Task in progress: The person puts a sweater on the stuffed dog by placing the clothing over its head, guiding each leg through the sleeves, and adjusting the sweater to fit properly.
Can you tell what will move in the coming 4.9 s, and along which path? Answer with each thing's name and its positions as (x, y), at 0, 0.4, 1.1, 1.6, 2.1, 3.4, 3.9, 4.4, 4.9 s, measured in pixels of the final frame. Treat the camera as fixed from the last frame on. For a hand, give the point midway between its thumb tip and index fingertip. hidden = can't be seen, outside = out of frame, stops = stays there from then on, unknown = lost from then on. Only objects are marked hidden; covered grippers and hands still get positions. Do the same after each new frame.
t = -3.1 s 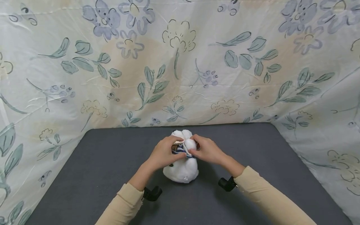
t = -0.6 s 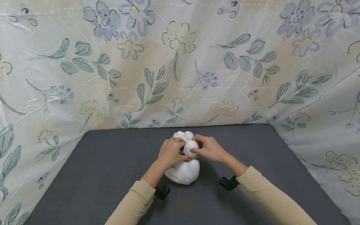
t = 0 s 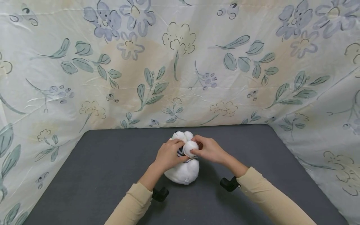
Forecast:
blue and white striped sweater: (181, 152) (181, 152) (182, 148) (191, 152) (196, 154) (182, 146) stops
left hand: (189, 152) (180, 153) (174, 150) (184, 151) (189, 151) (177, 151) (178, 151) (180, 152) (176, 151)
right hand: (192, 149) (194, 148) (196, 150) (201, 154) (199, 151) (192, 154) (188, 155) (186, 153) (183, 152)

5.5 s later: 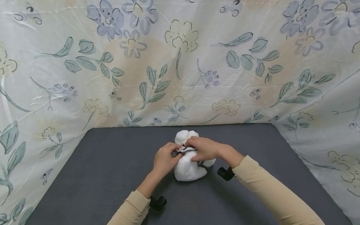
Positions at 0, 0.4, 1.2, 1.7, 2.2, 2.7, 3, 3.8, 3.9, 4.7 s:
right hand: (188, 155) (190, 154) (189, 151) (190, 151) (190, 150) (190, 149) (193, 148) (191, 150) stops

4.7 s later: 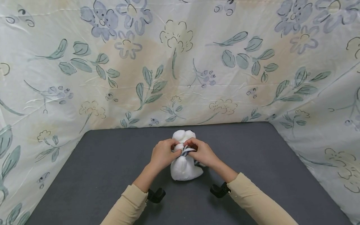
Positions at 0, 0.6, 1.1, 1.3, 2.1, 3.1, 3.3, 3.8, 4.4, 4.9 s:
white stuffed dog: (184, 157) (184, 157) (183, 157) (182, 157) (181, 157) (181, 157) (181, 157) (177, 156) (173, 155) (172, 156)
blue and white striped sweater: (188, 151) (185, 148) (185, 150) (185, 150) (186, 149) (185, 152) (185, 151) (177, 147) (173, 147) (171, 148)
left hand: (181, 149) (179, 146) (177, 145) (177, 145) (178, 149) (176, 148) (175, 148) (167, 145) (165, 147) (164, 147)
right hand: (186, 150) (189, 156) (191, 159) (190, 160) (179, 149) (181, 149) (180, 149) (194, 138) (190, 156) (186, 157)

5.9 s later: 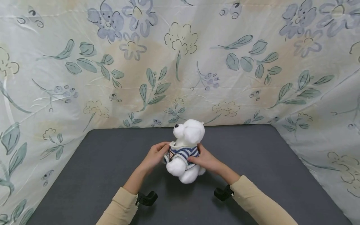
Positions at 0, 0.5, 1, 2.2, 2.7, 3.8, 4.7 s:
blue and white striped sweater: (183, 153) (185, 158) (189, 154) (190, 155) (190, 154) (193, 153) (193, 154)
left hand: (173, 145) (170, 135) (170, 137) (174, 131) (182, 134) (181, 136) (179, 138)
right hand: (190, 149) (189, 150) (189, 149) (198, 141) (200, 145) (207, 148) (208, 145)

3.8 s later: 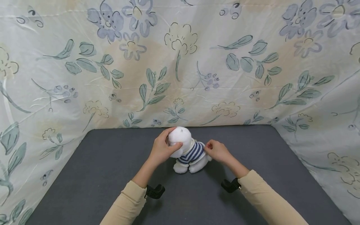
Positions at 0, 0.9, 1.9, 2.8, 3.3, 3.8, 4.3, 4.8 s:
blue and white striped sweater: (192, 153) (193, 154) (193, 152) (193, 152) (188, 156) (189, 155) (186, 163) (181, 165)
right hand: (207, 149) (208, 145) (202, 161) (204, 161) (193, 148) (190, 148) (190, 149) (190, 143)

